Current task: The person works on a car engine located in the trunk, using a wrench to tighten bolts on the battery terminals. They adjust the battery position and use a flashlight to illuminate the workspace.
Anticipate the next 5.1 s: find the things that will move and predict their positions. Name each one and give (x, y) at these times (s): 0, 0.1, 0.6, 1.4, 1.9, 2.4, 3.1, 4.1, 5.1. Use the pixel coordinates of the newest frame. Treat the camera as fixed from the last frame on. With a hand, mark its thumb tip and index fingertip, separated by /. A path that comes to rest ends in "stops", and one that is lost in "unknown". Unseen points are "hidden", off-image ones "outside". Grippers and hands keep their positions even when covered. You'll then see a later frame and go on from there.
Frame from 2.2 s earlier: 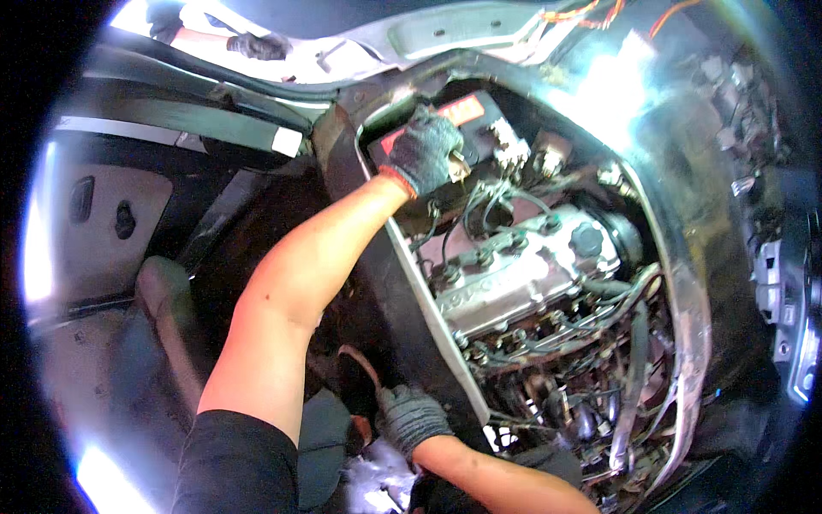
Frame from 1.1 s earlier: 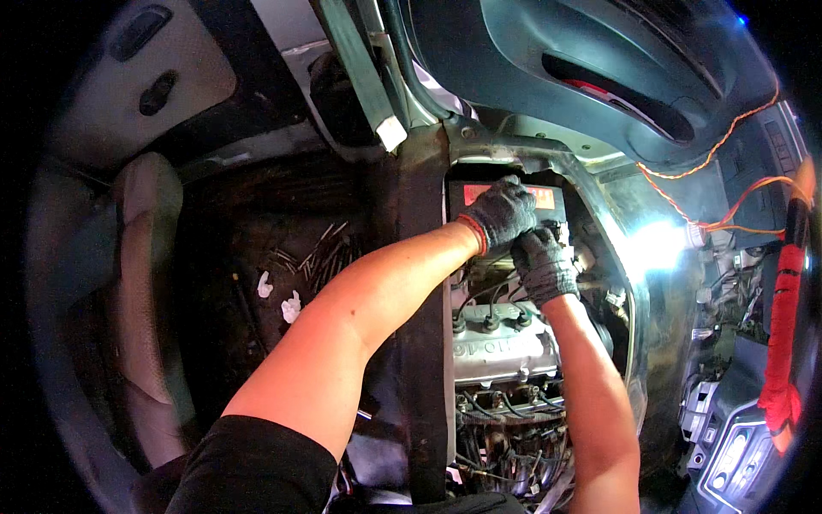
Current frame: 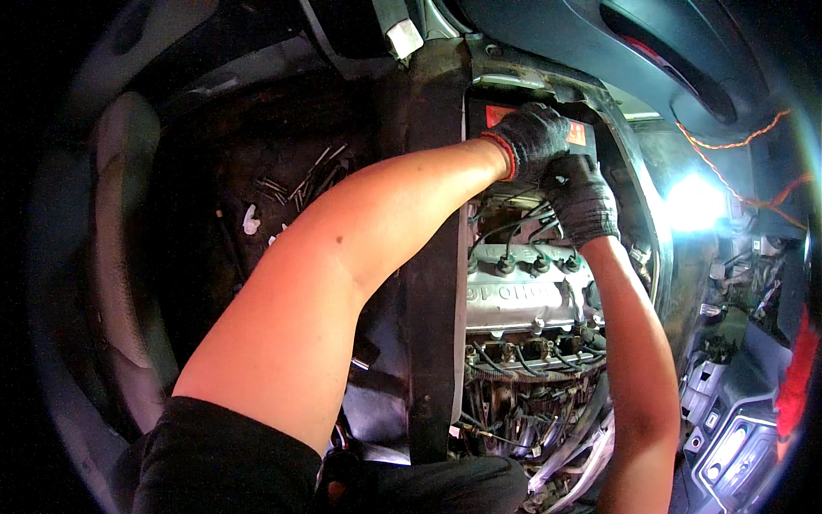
left hand: (558, 152)/(554, 142) (566, 152)/(561, 143) (553, 122)/(544, 114) (554, 134)/(530, 121) (559, 132)/(535, 116) (562, 133)/(541, 117) (574, 133)/(540, 105) (559, 124)/(536, 100) (564, 136)/(540, 117)
right hand: (552, 179)/(557, 167) (555, 176)/(564, 171) (542, 174)/(549, 179) (547, 182)/(548, 171) (543, 178)/(542, 158) (551, 183)/(540, 161) (549, 184)/(539, 162) stops

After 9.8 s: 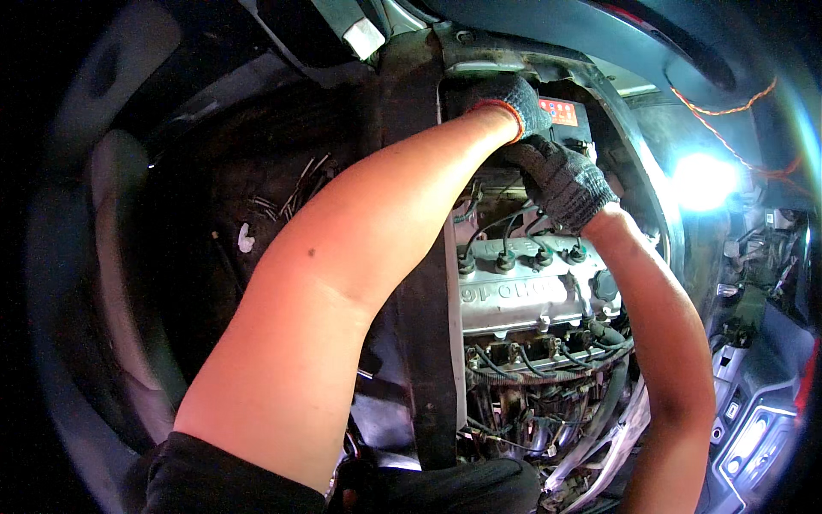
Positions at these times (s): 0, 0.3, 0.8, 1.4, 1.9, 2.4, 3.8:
right hand: (529, 178)/(514, 151) (530, 170)/(514, 149) (533, 172)/(516, 149) (532, 172)/(519, 148) (525, 195)/(513, 150) (529, 176)/(515, 151) (544, 179)/(531, 158)

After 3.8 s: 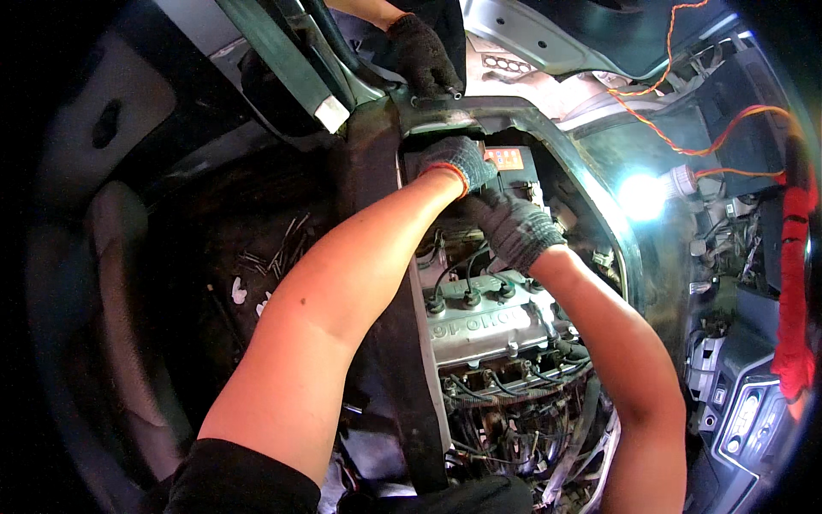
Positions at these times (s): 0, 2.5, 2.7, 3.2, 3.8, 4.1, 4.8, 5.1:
metal battery hold-down bracket: (483, 152) (467, 179) stops
silver wrench: hidden hidden hidden (303, 454) (374, 428) (286, 437) (386, 451) (403, 419)
left hand: (492, 165)/(472, 156) (293, 454)/(288, 444) (273, 466)/(270, 454) (274, 453)/(273, 439) (259, 366)/(270, 358) (210, 390)/(281, 396) (383, 440)/(397, 432) (426, 392)/(438, 377)
right hand: (488, 221)/(476, 204) outside outside (340, 477)/(328, 446) (395, 468)/(407, 447) (327, 479)/(324, 441) (415, 467)/(416, 440) (410, 420)/(411, 409)

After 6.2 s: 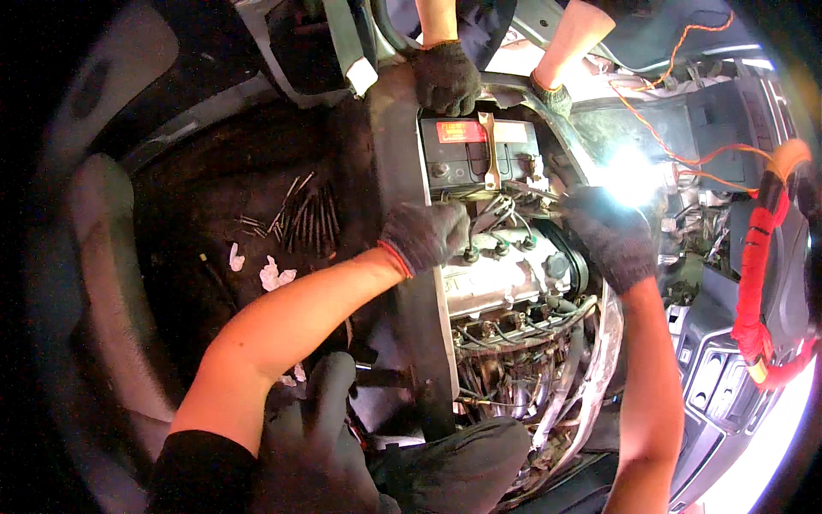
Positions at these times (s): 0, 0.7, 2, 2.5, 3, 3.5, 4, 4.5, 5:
silver wrench: (536, 191) (513, 181) (519, 187) (517, 177) (509, 111) (501, 102) (512, 102) (505, 101) hidden
left hand: (462, 217)/(453, 213) (462, 231)/(458, 222) (476, 192)/(493, 173) (455, 181)/(456, 171) (454, 189)/(457, 171) (459, 197)/(469, 172) (460, 195)/(471, 173) (456, 189)/(467, 168) unknown
right hand: (575, 218)/(580, 200) (534, 169)/(539, 161) (555, 206)/(547, 199) (538, 175)/(546, 168) (528, 113)/(527, 105) (513, 90)/(517, 82) (532, 85)/(522, 72) (531, 86)/(532, 80) (510, 270)/(508, 246)

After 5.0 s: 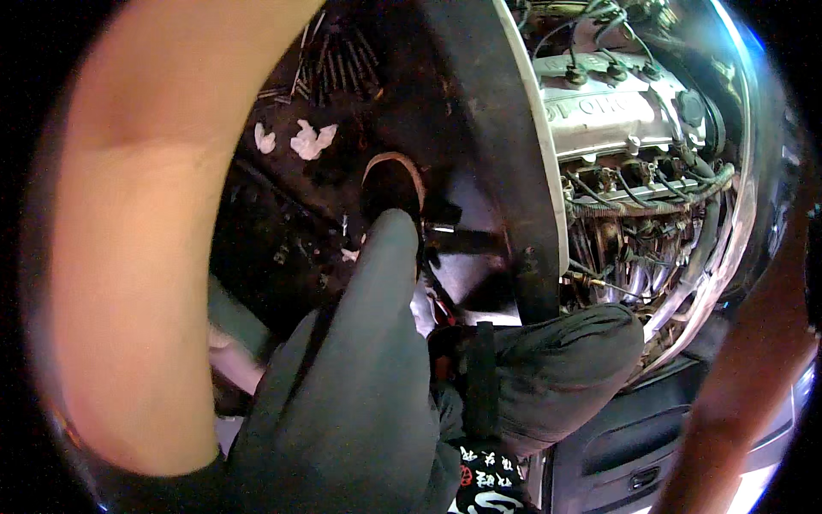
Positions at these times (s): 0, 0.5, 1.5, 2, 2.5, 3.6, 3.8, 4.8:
right hand: (687, 96)/(672, 57) (428, 268)/(431, 267) (449, 255)/(446, 232) (467, 254)/(474, 238) unknown

